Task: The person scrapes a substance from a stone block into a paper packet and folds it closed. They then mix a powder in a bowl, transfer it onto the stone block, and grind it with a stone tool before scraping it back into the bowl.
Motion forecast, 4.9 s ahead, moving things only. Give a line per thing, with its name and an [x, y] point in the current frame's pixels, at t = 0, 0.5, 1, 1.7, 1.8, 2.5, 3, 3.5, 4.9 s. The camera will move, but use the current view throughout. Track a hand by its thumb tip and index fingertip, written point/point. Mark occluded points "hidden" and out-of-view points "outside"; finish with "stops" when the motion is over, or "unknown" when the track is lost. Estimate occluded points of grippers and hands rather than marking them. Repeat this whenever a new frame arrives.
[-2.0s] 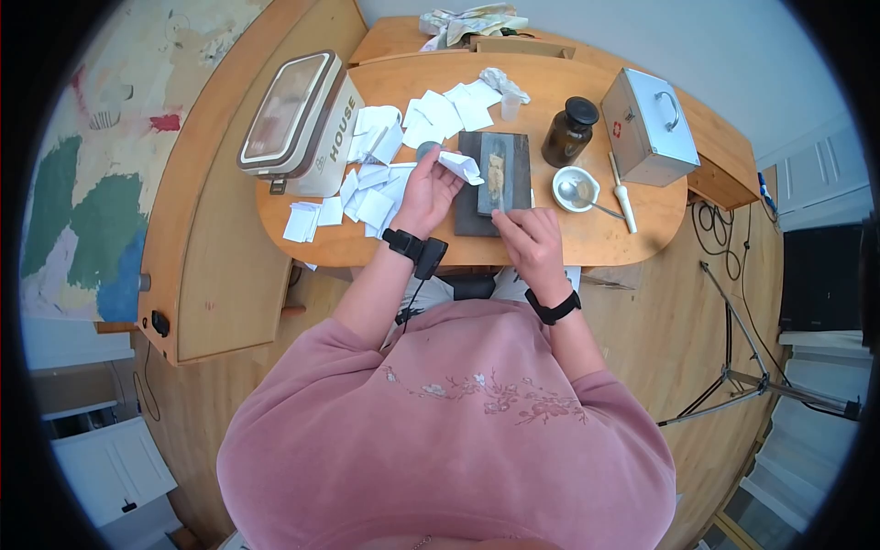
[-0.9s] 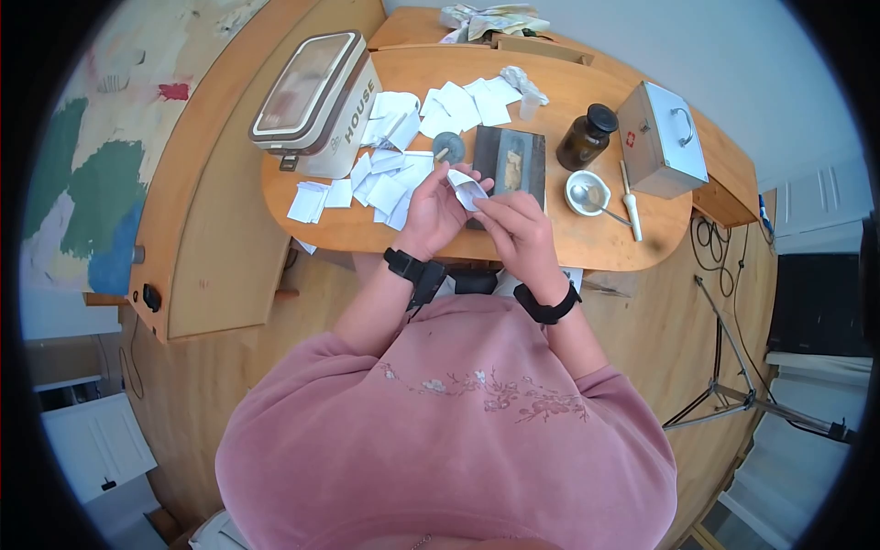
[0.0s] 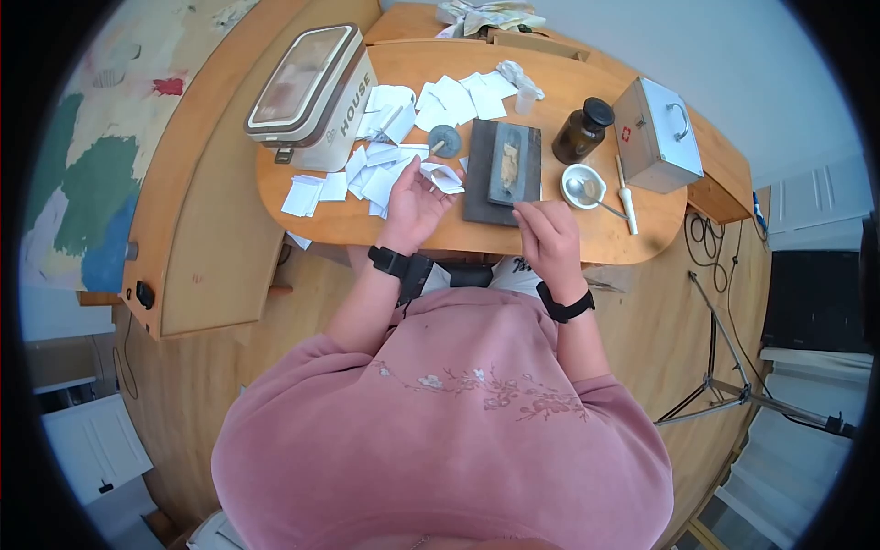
small metal spatula: [512, 197] [509, 178] [514, 182] [481, 193] [475, 192] [519, 205] [508, 174] [516, 179] [507, 192]
white paper packet: [443, 177] [447, 176] [466, 171] [467, 169] [469, 175] [444, 174] [452, 176] [468, 165] [462, 200]
left hand: [414, 158]/[436, 160] [418, 157]/[440, 159] [438, 150]/[455, 155] [439, 143]/[462, 148] [439, 147]/[465, 153] [419, 161]/[442, 164] [425, 156]/[445, 160] [442, 146]/[459, 150] [443, 167]/[465, 183]
right hand: [519, 214]/[522, 207] [508, 201]/[507, 190] [521, 209]/[515, 192] [495, 222]/[487, 206] [488, 215]/[485, 199] [526, 219]/[528, 211] [506, 195]/[505, 185] [518, 207]/[518, 193] [501, 213]/[503, 190]

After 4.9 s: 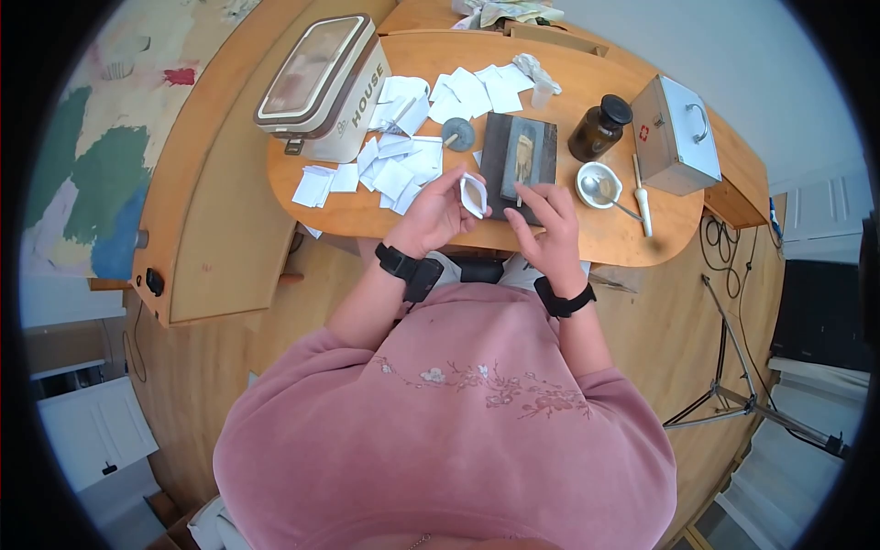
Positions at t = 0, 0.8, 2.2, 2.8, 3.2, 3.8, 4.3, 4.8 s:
white paper packet: [473, 195] [490, 204] [414, 202] [392, 149] [391, 147] stops
white paper packet: [441, 99] [441, 99] [441, 99] [441, 99] [451, 96] [460, 90] [516, 176] [489, 204]
left hand: [455, 162]/[477, 178] [487, 185]/[496, 181] [412, 205]/[411, 201] [373, 161]/[380, 148] [442, 94]/[449, 86] [446, 83]/[451, 73] [506, 180]/[503, 158] [491, 208]/[493, 182]
right hand: [513, 211]/[515, 188] [508, 197]/[503, 192] [494, 212]/[486, 204] [510, 215]/[502, 208] [520, 212]/[514, 205] [540, 214]/[535, 206] [515, 198]/[527, 181] [501, 215]/[502, 201]

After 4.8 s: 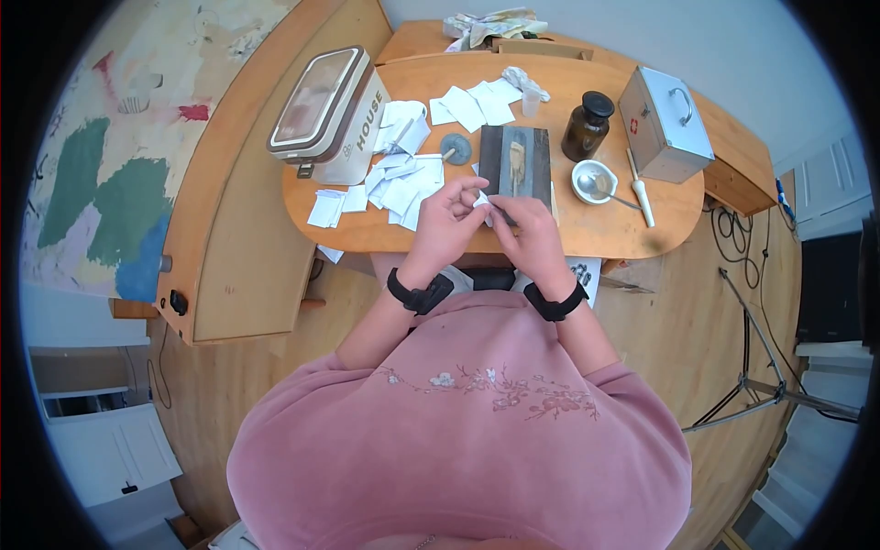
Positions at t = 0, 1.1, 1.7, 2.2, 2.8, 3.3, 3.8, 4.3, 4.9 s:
small metal spatula: [516, 180] [516, 180] [516, 180] [513, 179] [522, 153] [524, 115] [519, 120] [520, 139] [529, 132]
white paper packet: [483, 205] [485, 225] [475, 212] [456, 201] [460, 195] [460, 193] [461, 195] [459, 195] [484, 171]
left hand: [486, 210]/[485, 185] [479, 241]/[489, 211] [471, 226]/[468, 203] [459, 214]/[449, 193] [462, 208]/[453, 186] [461, 205]/[454, 183] [464, 206]/[455, 184] [462, 208]/[451, 189] [486, 189]/[472, 169]
right hand: [495, 214]/[494, 201] [492, 222]/[493, 206] [501, 213]/[505, 211] [512, 212]/[510, 193] [533, 155]/[534, 157] [528, 97]/[529, 103] [518, 100]/[519, 110] [518, 119]/[525, 133] [537, 109]/[534, 122]

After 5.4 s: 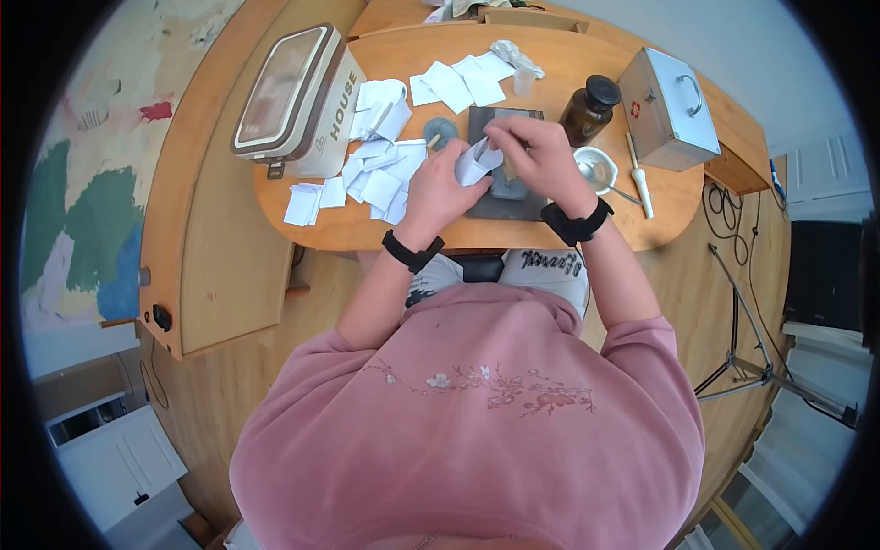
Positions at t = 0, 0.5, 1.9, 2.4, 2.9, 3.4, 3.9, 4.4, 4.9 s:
small metal spatula: [484, 147] [520, 177] [520, 161] [499, 185] [503, 181] [510, 186] [513, 159] [506, 174] [494, 177]
white paper packet: [476, 164] [457, 170] [465, 156] [480, 159] [461, 169] [437, 175] [452, 163] [480, 149] [473, 163]
left hand: [489, 182]/[469, 156] [471, 186]/[449, 166] [468, 174]/[451, 155] [482, 171]/[474, 148] [477, 185]/[462, 162] [462, 190]/[443, 177] [461, 176]/[444, 155] [477, 160]/[471, 137] [477, 176]/[464, 152]
right hand: [498, 129]/[494, 128] [536, 172]/[539, 170] [525, 189]/[529, 180] [508, 212]/[514, 200] [525, 197]/[531, 196] [515, 207]/[522, 204] [513, 180]/[518, 173] [514, 201]/[519, 194] [516, 189]/[517, 189]

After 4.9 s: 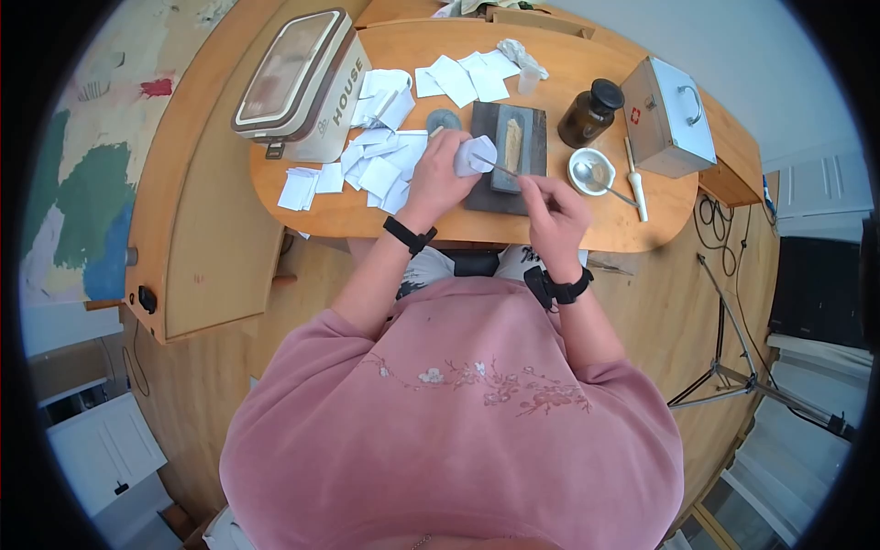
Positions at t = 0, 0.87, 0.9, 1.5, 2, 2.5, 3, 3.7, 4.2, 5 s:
white paper packet: [476, 155] [499, 181] [501, 182] [478, 220] [464, 224] [459, 225] [444, 232] [362, 157] hidden hidden
white paper packet: [487, 78] [487, 78] [487, 78] [487, 78] [487, 78] [487, 78] [487, 78] [487, 78] [487, 78] [497, 93]
left hand: [479, 169]/[468, 143] [513, 198]/[485, 166] [512, 200]/[485, 165] [471, 195]/[475, 192] [457, 206]/[458, 199] [458, 223]/[459, 221] [429, 223]/[429, 222] [352, 154]/[352, 145] [468, 77]/[462, 65] [489, 87]/[478, 81]
right hand: [519, 181]/[519, 182] [502, 196]/[512, 196] [504, 196]/[514, 198] [498, 210]/[492, 204] [478, 221]/[479, 214] [470, 225]/[471, 217] [449, 237]/[463, 237] [459, 244]/[464, 234] [482, 242]/[490, 239] [519, 230]/[524, 229]

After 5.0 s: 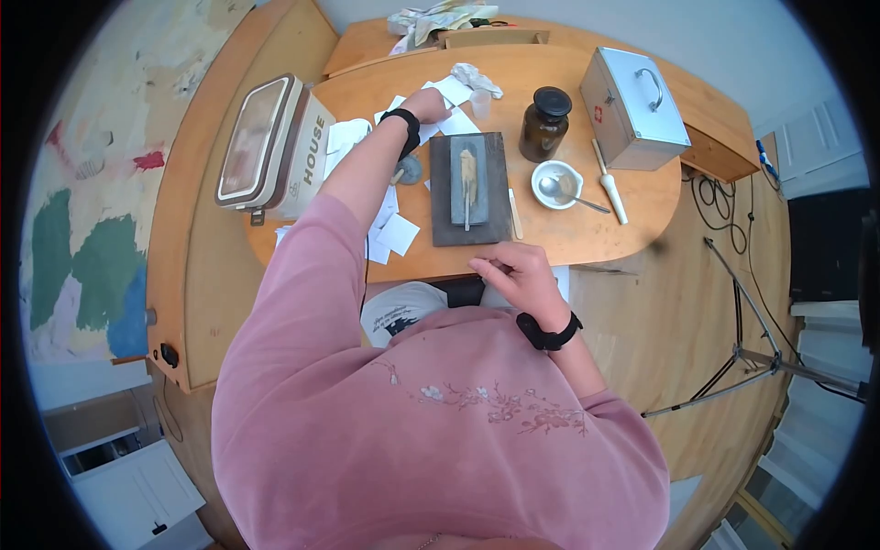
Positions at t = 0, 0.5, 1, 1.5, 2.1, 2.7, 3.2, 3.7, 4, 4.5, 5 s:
small metal spatula: [467, 212] [467, 212] [467, 212] [467, 212] [467, 212] [463, 207] [469, 175] [463, 157] [463, 159] [462, 166] [464, 166]
white paper packet: [457, 121] [451, 115] [448, 176] [440, 240] [416, 273] [403, 236] [405, 228] [406, 216] stops
left hand: [449, 116]/[439, 113] [440, 106]/[435, 106] [430, 184]/[425, 184] [417, 243]/[413, 239] [401, 232]/[427, 233] [375, 213]/[406, 209] [373, 210]/[398, 203] [373, 206]/[389, 194] stops
right hand: [475, 264]/[482, 261] [472, 264]/[480, 263] [466, 230]/[472, 183] [445, 259]/[437, 225] [436, 276]/[401, 264] [467, 236]/[458, 220] [480, 183]/[481, 178] [480, 177]/[473, 165] [478, 181]/[473, 171] [479, 180]/[475, 173] [482, 174]/[479, 166]

